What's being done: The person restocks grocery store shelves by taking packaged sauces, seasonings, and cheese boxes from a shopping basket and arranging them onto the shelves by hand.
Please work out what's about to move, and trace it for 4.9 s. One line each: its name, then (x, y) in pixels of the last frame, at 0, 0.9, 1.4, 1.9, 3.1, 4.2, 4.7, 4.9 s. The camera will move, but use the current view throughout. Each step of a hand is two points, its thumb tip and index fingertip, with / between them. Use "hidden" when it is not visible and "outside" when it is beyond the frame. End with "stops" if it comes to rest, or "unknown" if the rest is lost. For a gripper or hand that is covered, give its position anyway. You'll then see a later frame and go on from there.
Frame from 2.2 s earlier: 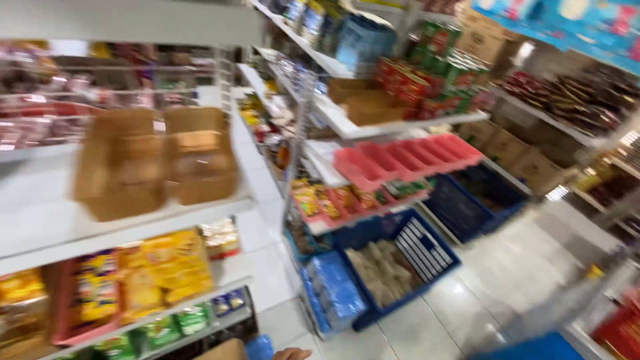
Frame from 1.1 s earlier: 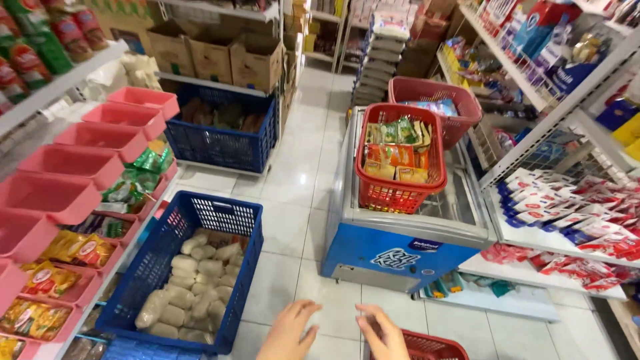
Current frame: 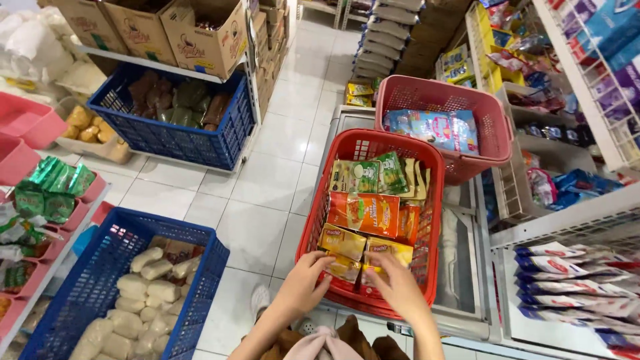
yellow cheese box: (390, 253) (378, 253) (314, 271) (206, 327) outside hidden hidden hidden
left hand: (329, 279)/(332, 259) (350, 255)/(346, 237) (287, 256)/(317, 245) (169, 341)/(198, 309) outside unknown
right hand: (369, 274)/(368, 255) (372, 247)/(373, 232) (321, 244)/(337, 210) outside/(214, 355) outside unknown

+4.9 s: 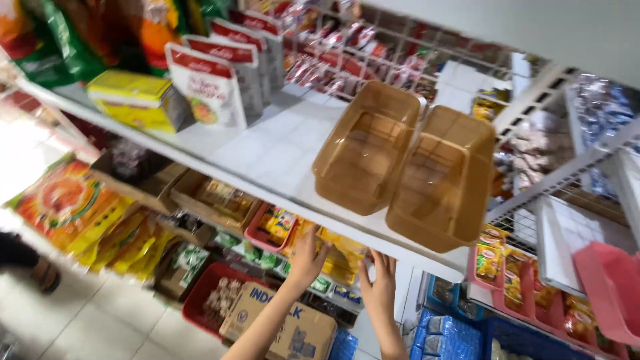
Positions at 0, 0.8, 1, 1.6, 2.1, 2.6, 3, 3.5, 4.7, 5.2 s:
yellow cheese box: (342, 250) hidden hidden hidden hidden hidden hidden hidden (369, 246) (369, 246)
left hand: (329, 244)/(317, 224) outside outside outside unknown
right hand: (362, 263)/(372, 245) outside outside outside unknown

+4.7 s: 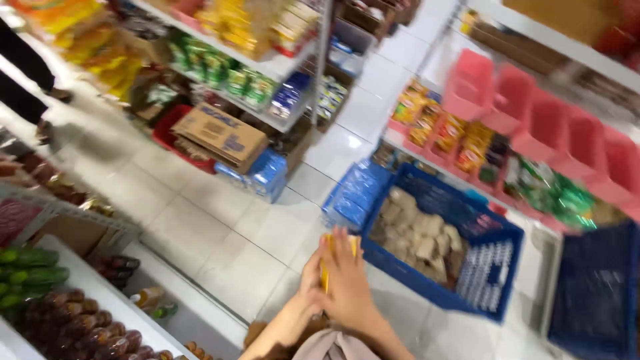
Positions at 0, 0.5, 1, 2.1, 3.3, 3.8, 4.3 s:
yellow cheese box: (338, 260) (260, 176) (249, 121) outside hidden hidden hidden
left hand: (322, 250)/(344, 239) (228, 153)/(247, 137) (224, 96)/(228, 92) outside (276, 111)/(292, 102) (323, 254)/(342, 261) outside
right hand: (309, 293)/(329, 241) (290, 200)/(284, 195) (247, 124)/(254, 103) outside (299, 141)/(315, 136) (322, 302)/(339, 306) outside

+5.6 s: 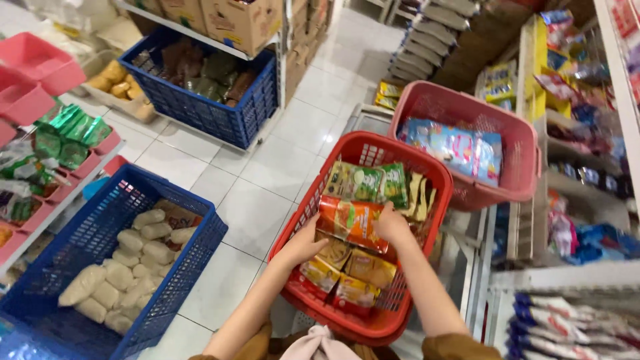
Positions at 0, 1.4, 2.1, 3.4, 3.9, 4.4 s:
orange spaghetti sauce pouch: (353, 222) (299, 269) (208, 324) outside outside hidden
left hand: (327, 240)/(318, 212) (274, 263)/(290, 246) (179, 329)/(211, 299) outside unknown
right hand: (374, 223)/(393, 202) (286, 262)/(280, 240) (244, 324)/(228, 285) outside outside unknown

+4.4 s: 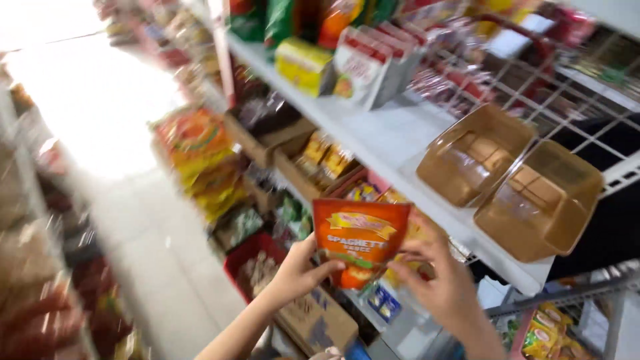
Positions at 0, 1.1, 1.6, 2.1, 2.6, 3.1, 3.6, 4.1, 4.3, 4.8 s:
orange spaghetti sauce pouch: (357, 243) (440, 87) (446, 68) stops
left hand: (342, 267)/(341, 233) (381, 126)/(386, 109) (374, 228)/(390, 211) outside outside unknown
right hand: (394, 272)/(413, 220) (470, 77)/(488, 64) (420, 299)/(449, 279) outside outside unknown

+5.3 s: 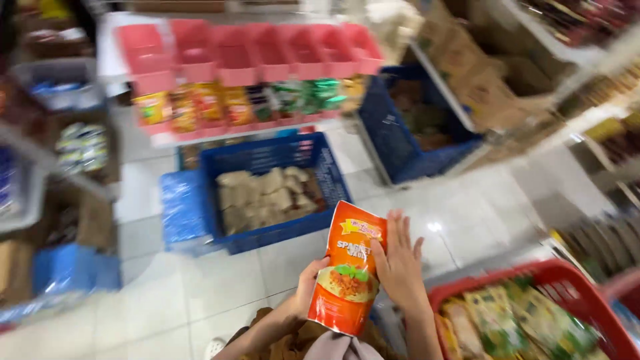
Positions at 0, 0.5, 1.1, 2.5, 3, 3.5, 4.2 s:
orange spaghetti sauce pouch: (349, 268) (115, 304) outside hidden outside outside hidden
left hand: (325, 259)/(354, 262) (120, 293)/(165, 281) outside/(8, 324) unknown
right hand: (371, 243)/(391, 212) (135, 249)/(143, 211) (0, 273)/(5, 253) outside outside outside outside

